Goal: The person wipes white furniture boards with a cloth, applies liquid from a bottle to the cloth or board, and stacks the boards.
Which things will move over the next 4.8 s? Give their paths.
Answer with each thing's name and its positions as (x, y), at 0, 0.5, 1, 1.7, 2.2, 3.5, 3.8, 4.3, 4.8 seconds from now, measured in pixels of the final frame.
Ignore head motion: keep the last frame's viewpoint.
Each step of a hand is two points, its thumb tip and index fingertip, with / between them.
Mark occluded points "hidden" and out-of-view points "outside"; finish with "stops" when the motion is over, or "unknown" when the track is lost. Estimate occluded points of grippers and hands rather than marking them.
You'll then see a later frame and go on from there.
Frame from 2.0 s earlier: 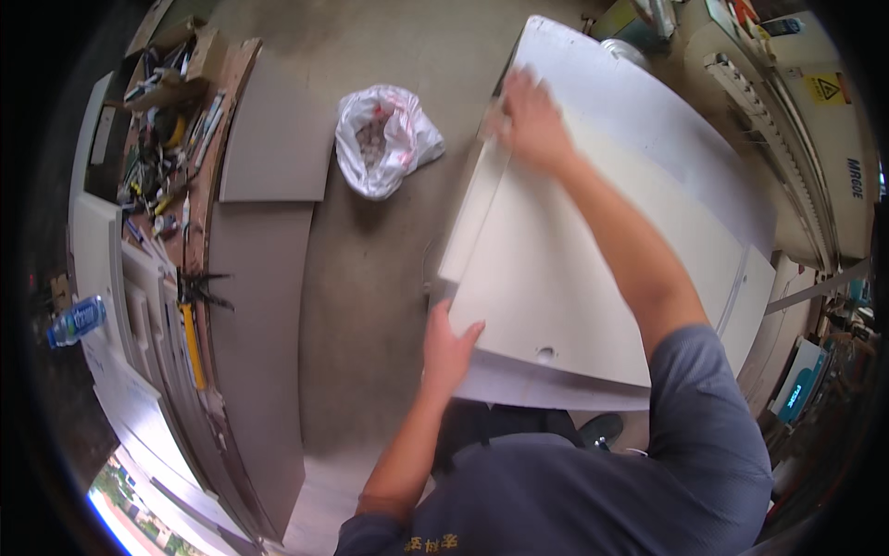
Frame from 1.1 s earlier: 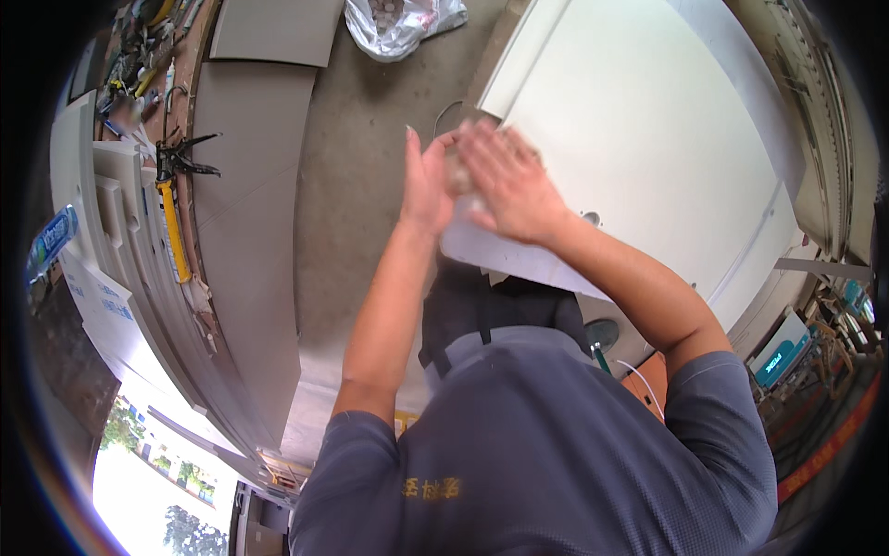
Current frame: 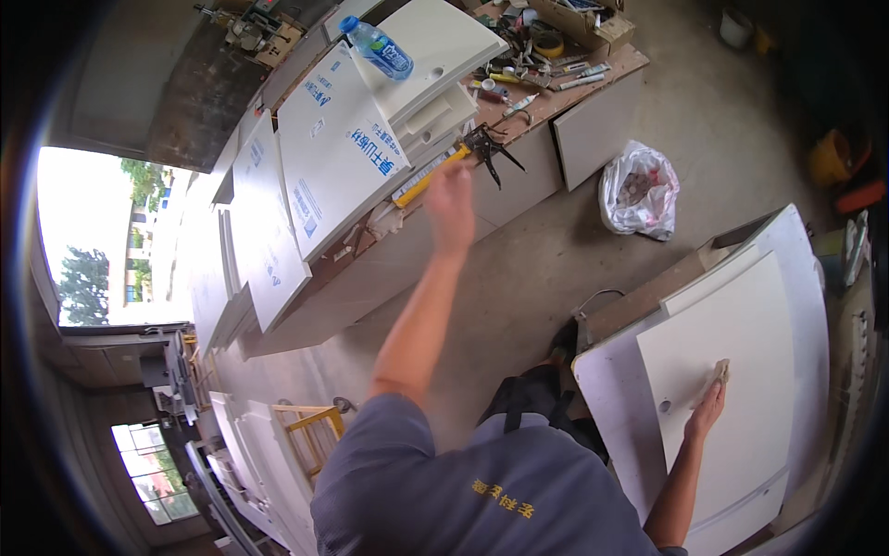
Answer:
beige wiping cloth: (722, 371) (679, 338) (745, 336) (764, 335) (630, 110) (646, 321) (630, 337) (666, 326) (764, 256)
plastic bottle with blue label: (379, 50) (372, 44) (686, 326) (738, 352) (607, 129) (400, 33) stops
left hand: (467, 174)/(468, 166) (395, 44)/(362, 45) (671, 345)/(686, 306) (731, 368)/(754, 323) (607, 139)/(611, 112) (628, 271)/(624, 289) (640, 284)/(640, 317) (641, 286)/(640, 319) (706, 334)/(725, 301)
right hand: (718, 383)/(720, 365) (703, 351)/(688, 324) (729, 366)/(757, 327) (768, 351)/(788, 313) (620, 119)/(615, 88) (649, 337)/(670, 308) (618, 365)/(639, 331) (640, 344)/(666, 314) (735, 252)/(756, 246)

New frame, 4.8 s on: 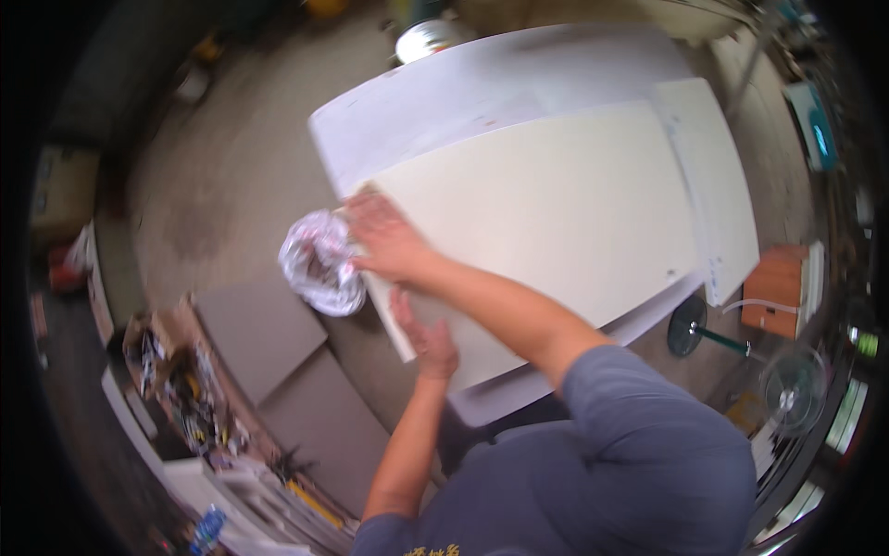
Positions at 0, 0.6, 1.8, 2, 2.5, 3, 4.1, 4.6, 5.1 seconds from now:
beige wiping cloth: (361, 203) (608, 104) (679, 249) (609, 300) (539, 291) (480, 343) hidden (661, 162) (627, 224)
wide white furniture board: (535, 229) (534, 225) (588, 233) (552, 258) (521, 281) (537, 247) (644, 389) (493, 179) (495, 250)
left hand: (444, 316)/(406, 294) (442, 311)/(410, 289) (446, 298)/(412, 275) (447, 299)/(416, 277) (388, 383)/(411, 373) (405, 373)/(414, 362) (238, 458)/(270, 409) (282, 240)/(298, 240) (338, 303)/(344, 308)
right hand: (353, 261)/(349, 218) (589, 115)/(609, 94) (657, 270)/(680, 247) (580, 332)/(602, 296) (516, 314)/(533, 275) (479, 385)/(465, 347) (774, 328)/(750, 299) (676, 138)/(664, 138) (625, 250)/(632, 223)

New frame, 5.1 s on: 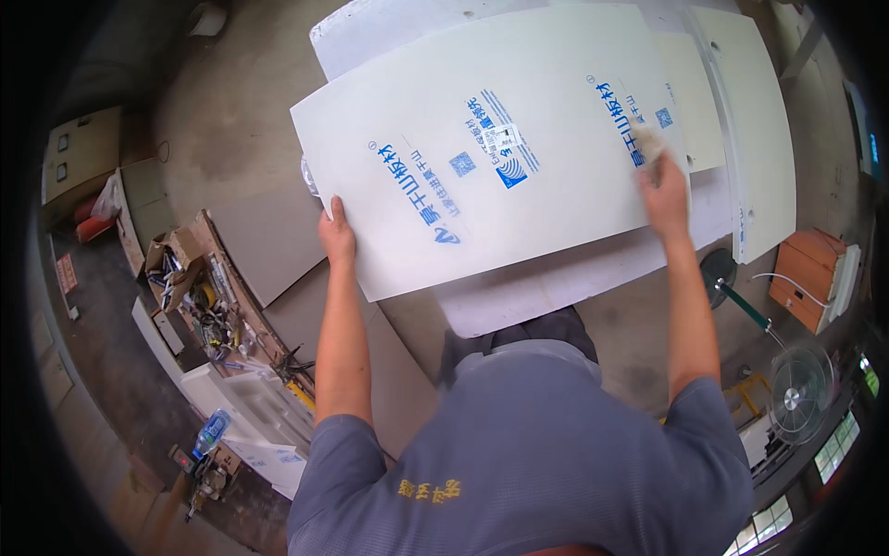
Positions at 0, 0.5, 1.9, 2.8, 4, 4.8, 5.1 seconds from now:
beige wiping cloth: (647, 143) (375, 265) (296, 100) (321, 97) (675, 185) (575, 209) (384, 269)
wide white furniture board: (486, 146) (500, 152) (448, 150) (484, 134) hidden (492, 160) (500, 161)
left hand: (335, 196)/(344, 202) (314, 200)/(346, 188) (341, 259)/(371, 243) (429, 227)/(396, 197) unknown
right hand: (641, 170)/(654, 143) (365, 294)/(354, 256) (297, 115)/(290, 76) (289, 146)/(286, 101) (659, 193)/(690, 173) (546, 230)/(569, 191) (375, 301)/(362, 264)

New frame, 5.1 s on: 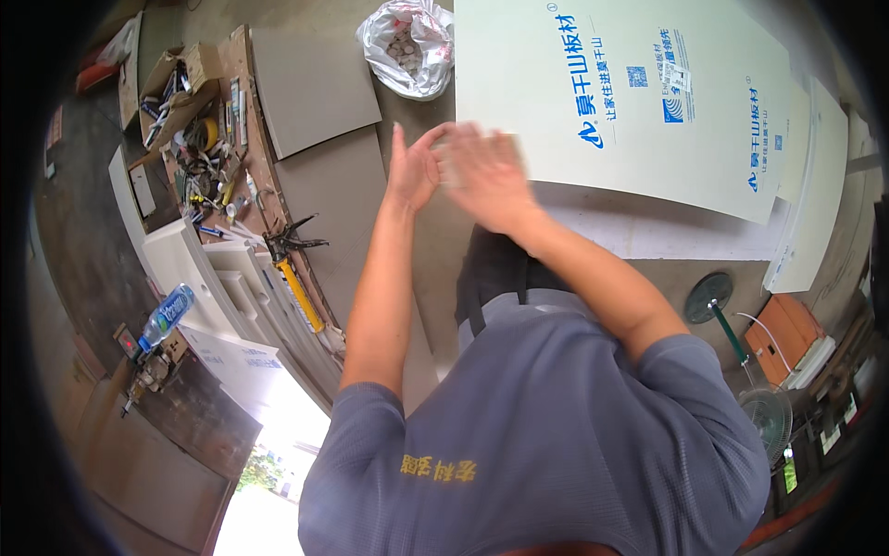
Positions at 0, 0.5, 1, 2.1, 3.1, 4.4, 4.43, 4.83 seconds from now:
beige wiping cloth: (479, 152) (755, 189) (752, 167) (288, 534) (345, 475) (444, 455) (448, 450) (495, 397)
wide white furniture board: (646, 90) (620, 81) (566, 175) (377, 520) (352, 467) (352, 467) (352, 467) hidden
left hand: (398, 126)/(452, 127) (440, 98)/(439, 104) (438, 300)/(458, 303) outside (414, 506)/(403, 502) (441, 470)/(426, 453) (447, 465)/(434, 449) (477, 392)/(486, 382)
right hand: (452, 187)/(453, 136) (757, 183)/(759, 194) (736, 187)/(732, 167) (274, 550)/(275, 545) (337, 479)/(334, 469) (434, 444)/(432, 447) (441, 439)/(437, 442) (502, 411)/(484, 390)

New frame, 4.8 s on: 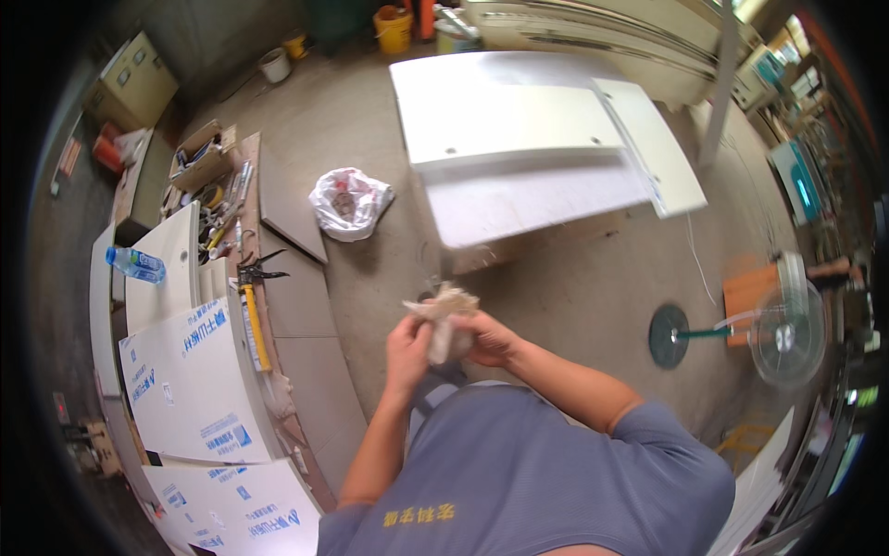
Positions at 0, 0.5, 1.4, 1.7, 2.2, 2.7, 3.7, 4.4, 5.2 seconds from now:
beige wiping cloth: (444, 317) (457, 133) (399, 102) (397, 105) (440, 96) (555, 90) (582, 94) (612, 142) (559, 146)
narrow white furniture board: (514, 121) (514, 121) (492, 122) (492, 122) (492, 128) (511, 112) (530, 119) (538, 124) (536, 127)
left hand: (426, 323)/(432, 313) (395, 180)/(409, 185) (414, 169)/(415, 175) (432, 173)/(418, 174) (424, 177)/(408, 175) (440, 134)/(422, 121) stops
right hand: (453, 311)/(430, 308) (459, 144)/(459, 128) (401, 127)/(397, 105) (399, 124)/(398, 100) (425, 108)/(434, 89) (539, 100)/(548, 86) (570, 98)/(586, 90) (596, 141)/(618, 137) (544, 160)/(556, 143)

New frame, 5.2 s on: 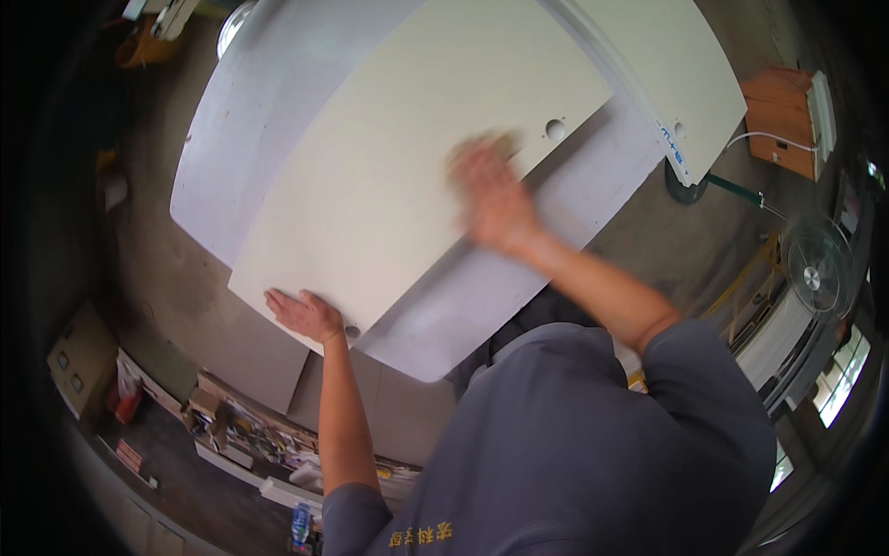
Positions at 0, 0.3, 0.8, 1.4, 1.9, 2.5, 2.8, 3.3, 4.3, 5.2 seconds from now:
beige wiping cloth: (479, 157) (498, 168) (339, 328) (511, 201) (538, 245) (534, 247) (555, 295) (562, 227) (549, 212) (595, 138)
narrow white furniture board: (417, 160) (381, 211) (358, 232) (390, 169) (470, 206) (456, 218) (471, 257) (442, 220) (477, 217) (481, 213)
narrow white furniture board: hidden hidden hidden hidden (317, 308) (333, 311) (343, 312) stops
left hand: (303, 288)/(271, 290) (301, 301)/(272, 297) (305, 388)/(304, 368) (328, 139)/(300, 132) (393, 189)/(371, 187) (510, 317)/(491, 273) (479, 354)/(491, 318) (313, 238)/(309, 246) (377, 243)/(354, 224) (386, 249)/(360, 228)
right hand: (467, 214)/(470, 161) (486, 230)/(471, 188) (380, 352)/(344, 334) (514, 211)/(509, 190) (541, 243)/(531, 230) (544, 243)/(534, 235) (566, 292)/(553, 273) (560, 258)/(561, 227) (544, 202)/(589, 170) (582, 116)/(616, 82)

